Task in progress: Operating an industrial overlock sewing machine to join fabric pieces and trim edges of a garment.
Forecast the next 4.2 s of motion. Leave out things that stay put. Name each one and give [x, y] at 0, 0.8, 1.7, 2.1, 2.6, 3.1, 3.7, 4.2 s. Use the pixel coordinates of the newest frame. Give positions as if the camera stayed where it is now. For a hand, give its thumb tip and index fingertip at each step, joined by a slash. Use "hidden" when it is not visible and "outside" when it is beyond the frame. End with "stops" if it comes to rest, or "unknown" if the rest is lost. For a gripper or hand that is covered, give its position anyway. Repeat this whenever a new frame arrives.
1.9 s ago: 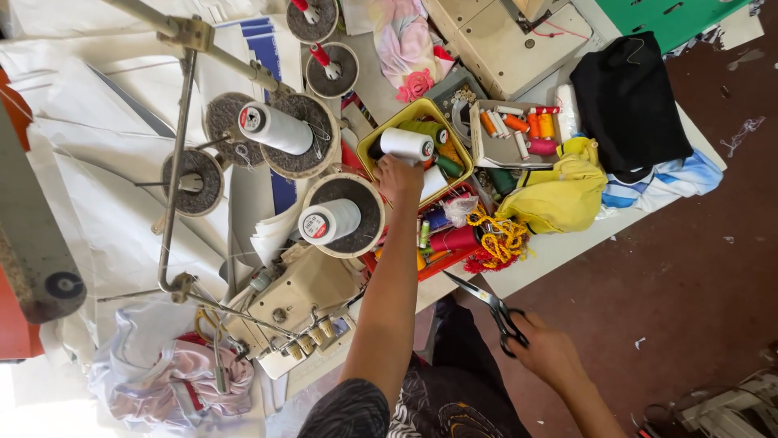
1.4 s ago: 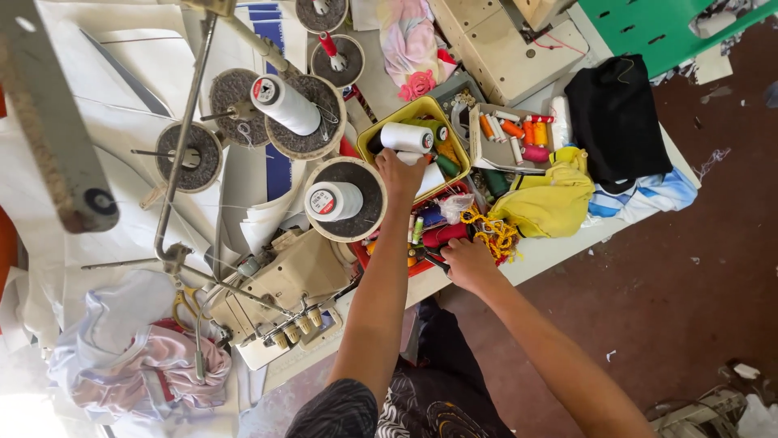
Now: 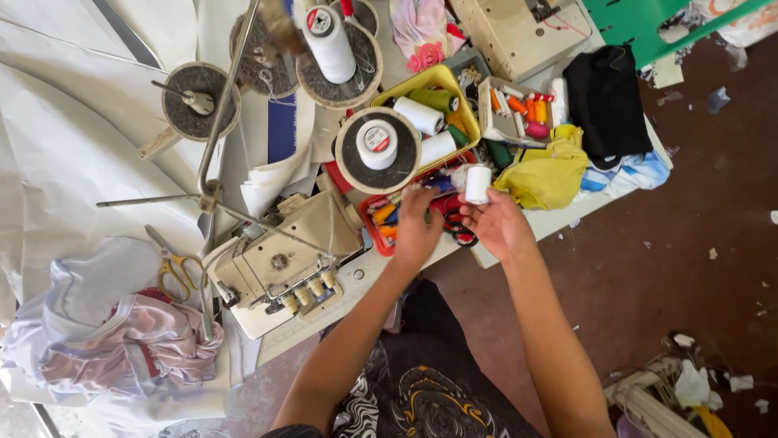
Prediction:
small white thread spool: [478, 184] [305, 335] [142, 230] [144, 95] [134, 114] [89, 129] stops
left hand: [432, 208]/[436, 185] [243, 365]/[245, 332] [2, 402]/[5, 395] [131, 333]/[135, 337] [103, 276]/[121, 283] [30, 193]/[49, 204] [27, 76]/[9, 29] [84, 111]/[99, 114]
right hand: [488, 189]/[469, 191] [318, 338]/[260, 324] [139, 254]/[143, 214] [142, 99]/[129, 72] [121, 102]/[115, 58] [109, 199]/[101, 165] [121, 108]/[116, 110] [53, 129]/[58, 130]

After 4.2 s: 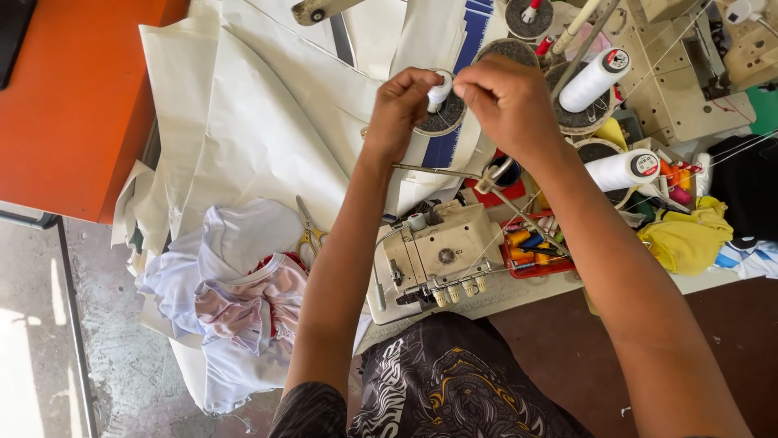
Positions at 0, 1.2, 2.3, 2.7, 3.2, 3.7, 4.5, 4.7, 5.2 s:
left hand: [429, 78]/[437, 84] [451, 112]/[488, 152] [478, 66]/[480, 66] [484, 79]/[483, 86] [487, 88]/[489, 85] [488, 78]/[496, 75] [479, 71]/[483, 70] [453, 182]/[457, 159] [687, 386]/[695, 373]
right hand: [457, 85]/[455, 86] [481, 110]/[479, 99] [498, 75]/[492, 79] [494, 78]/[493, 81] [522, 89]/[532, 25] [508, 75]/[549, 13] [537, 130]/[586, 87] [562, 286]/[568, 264] [731, 373]/[729, 361]

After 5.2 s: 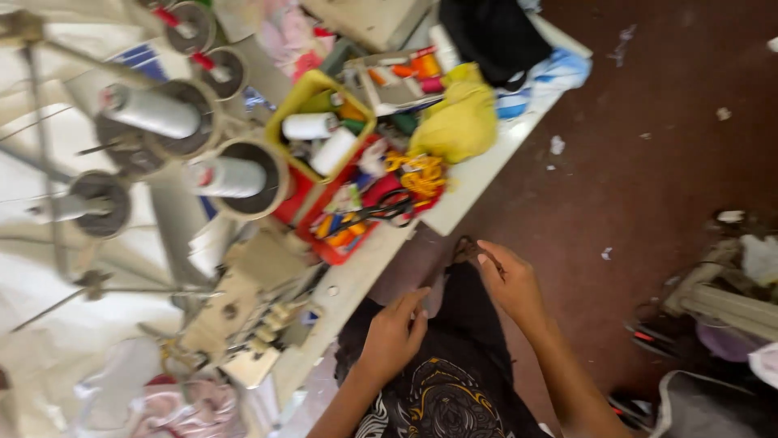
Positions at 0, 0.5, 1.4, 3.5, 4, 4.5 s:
metal tweezers: hidden hidden hidden hidden outside [491, 203]
left hand: [421, 308]/[426, 289] [503, 211]/[501, 198] [518, 17]/[503, 8] outside/[477, 9] [516, 19]/[488, 21] [570, 338]/[566, 344]
right hand: [483, 252]/[479, 240] [620, 199]/[613, 181] outside outside outside [506, 201]/[497, 205]

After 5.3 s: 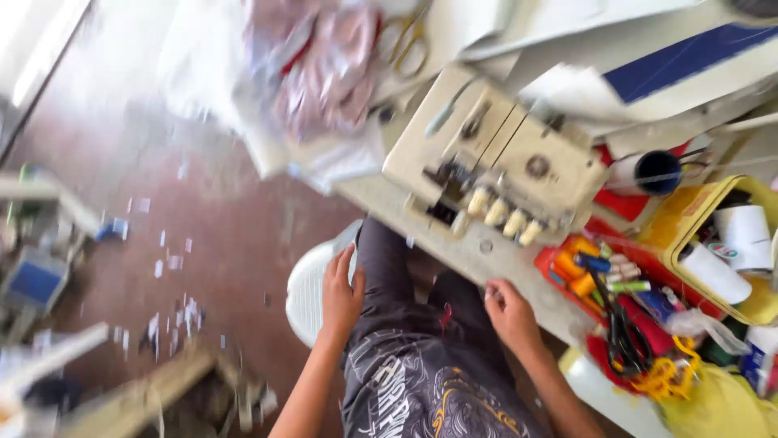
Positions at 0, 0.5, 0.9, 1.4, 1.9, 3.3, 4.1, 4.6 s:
metal tweezers: [504, 352] [449, 283] [465, 329] [488, 345] [482, 276] [584, 253] [578, 233] hidden
left hand: [359, 269]/[353, 244] [371, 208]/[374, 199] [372, 213]/[375, 203] [373, 208]/[377, 198] [370, 214]/[374, 199] stops
right hand: [488, 294]/[487, 284] [442, 274]/[449, 269] [468, 310]/[467, 300] [489, 326]/[488, 318] [473, 257]/[492, 237] [574, 248]/[588, 233] [563, 221]/[545, 227] [572, 219]/[570, 228]

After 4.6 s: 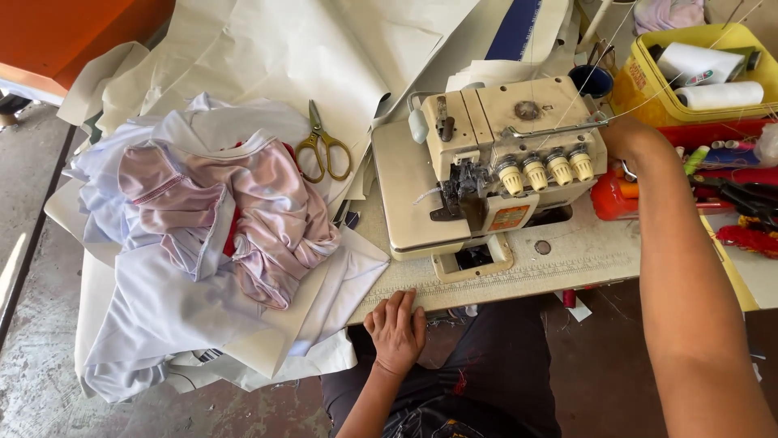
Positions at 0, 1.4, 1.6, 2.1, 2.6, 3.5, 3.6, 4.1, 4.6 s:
black-handled scissors: [733, 192] [733, 192] [733, 192] [733, 192] [742, 199] [519, 334] [498, 317] [483, 266] [488, 265]
metal tweezers: hidden [426, 100] [421, 112] hidden hidden [539, 403] [512, 386] [482, 322] [495, 322]
metal presser foot arm: [449, 190] [444, 193] [425, 189] [379, 178] stops
left hand: [418, 308]/[412, 291] [467, 206]/[427, 170] [460, 208]/[421, 168] [380, 246]/[371, 220] [426, 228]/[422, 203] [421, 228]/[416, 204] [421, 229]/[416, 205] [418, 230]/[415, 205] [422, 229]/[425, 197]
right hand: [589, 146]/[596, 154] [439, 146]/[463, 114] [444, 139]/[452, 125] outside/[721, 122] outside/[763, 195] [517, 399]/[535, 377] [491, 380]/[520, 366] [474, 331]/[514, 314] [487, 331]/[521, 308]

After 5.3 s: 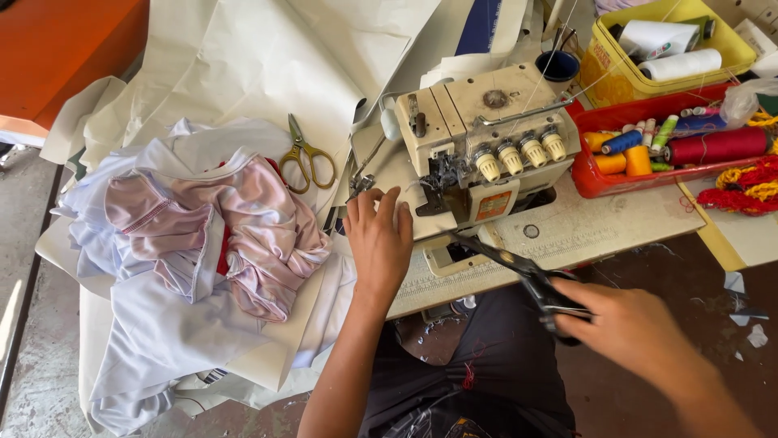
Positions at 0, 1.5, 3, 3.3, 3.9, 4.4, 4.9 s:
black-handled scissors: [523, 269] [593, 206] stops
metal tweezers: [566, 311] [479, 224] [477, 182] [475, 189] [469, 206] [454, 203] [443, 192]
left hand: [401, 204]/[397, 189] [472, 359]/[464, 364] [471, 301]/[469, 309] [419, 225]/[421, 207] [467, 400]/[461, 410] [432, 293]/[432, 263] [420, 213]/[434, 209]
right hand: [565, 322]/[552, 284] [456, 241]/[438, 231] [445, 198]/[435, 190] [451, 258]/[440, 261] [464, 215]/[465, 169] [452, 211]/[459, 165] [452, 200]/[458, 181]

